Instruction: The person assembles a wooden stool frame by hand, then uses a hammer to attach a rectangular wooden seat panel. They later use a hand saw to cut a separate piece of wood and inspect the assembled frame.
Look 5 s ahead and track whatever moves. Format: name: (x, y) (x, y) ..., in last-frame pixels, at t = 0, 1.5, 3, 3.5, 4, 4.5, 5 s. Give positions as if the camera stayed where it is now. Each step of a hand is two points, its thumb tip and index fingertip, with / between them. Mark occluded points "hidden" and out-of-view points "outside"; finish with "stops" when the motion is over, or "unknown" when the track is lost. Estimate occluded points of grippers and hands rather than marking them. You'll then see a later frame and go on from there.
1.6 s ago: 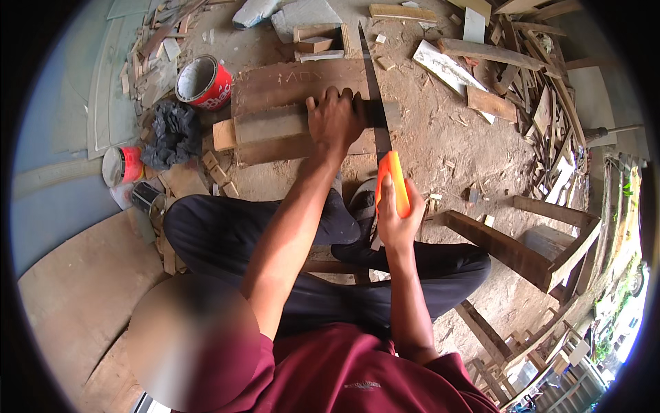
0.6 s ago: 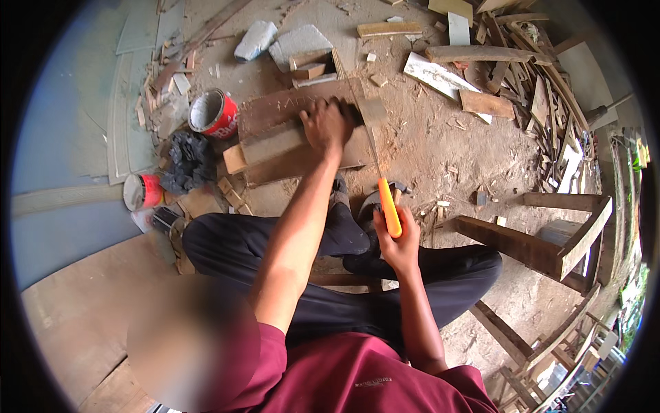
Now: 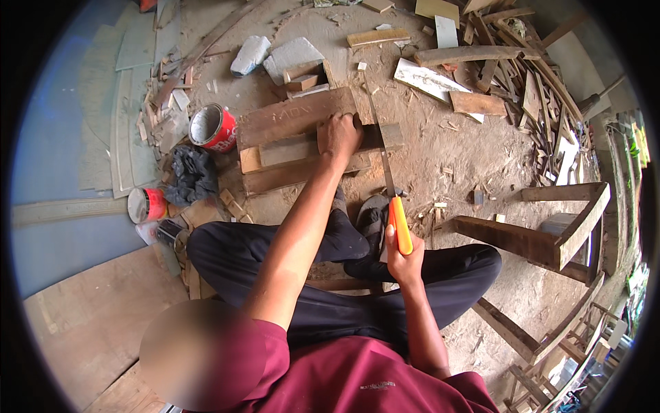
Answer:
hand saw with orange handle: (391, 188) (403, 238) (398, 232) (399, 213) (395, 185) (391, 168) (391, 142)
right hand: (388, 229)/(391, 243) (405, 283)/(405, 291) (398, 278)/(401, 289) (400, 263)/(399, 268) (394, 236)/(395, 234) (391, 218)/(392, 227) (388, 188)/(387, 189)

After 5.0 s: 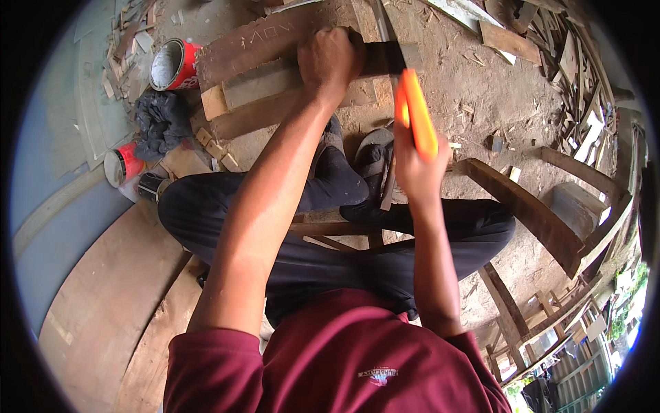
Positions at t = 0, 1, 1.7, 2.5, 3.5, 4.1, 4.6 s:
hand saw with orange handle: (406, 74) (408, 98) (392, 96) (413, 210) (418, 218) (427, 228) (425, 199)
short grey-brown wooden plank: (303, 74) (298, 62) (283, 52) (297, 60) (300, 64) (298, 70) (296, 57)
left hand: (354, 36)/(345, 43) (341, 20)/(331, 28) (353, 13)/(342, 20) (373, 40)/(350, 33) (377, 47)/(352, 34) (378, 45)/(352, 34) (365, 27)/(342, 21)
right hand: (398, 137)/(397, 137) (403, 163)/(405, 176) (421, 162)/(416, 174) (415, 283)/(412, 287) (421, 290)/(416, 296) (438, 295)/(430, 301) (427, 267)/(423, 269)

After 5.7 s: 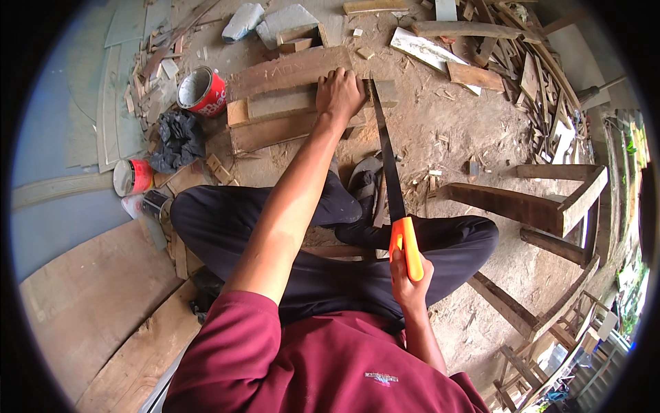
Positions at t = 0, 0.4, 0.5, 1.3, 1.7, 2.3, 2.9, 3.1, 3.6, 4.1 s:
hand saw with orange handle: (394, 191) (396, 176) (393, 148) (384, 133) (390, 117) (388, 87) (384, 80) (395, 170) (394, 165) (392, 145)
right hand: (394, 251)/(393, 256) (402, 232)/(400, 244) (403, 201)/(401, 214) (383, 189)/(388, 188) (393, 164)/(391, 175) (386, 136)/(387, 147) (383, 124)/(383, 135) (399, 216)/(397, 217) (398, 211)/(396, 215) (396, 189)/(394, 192)

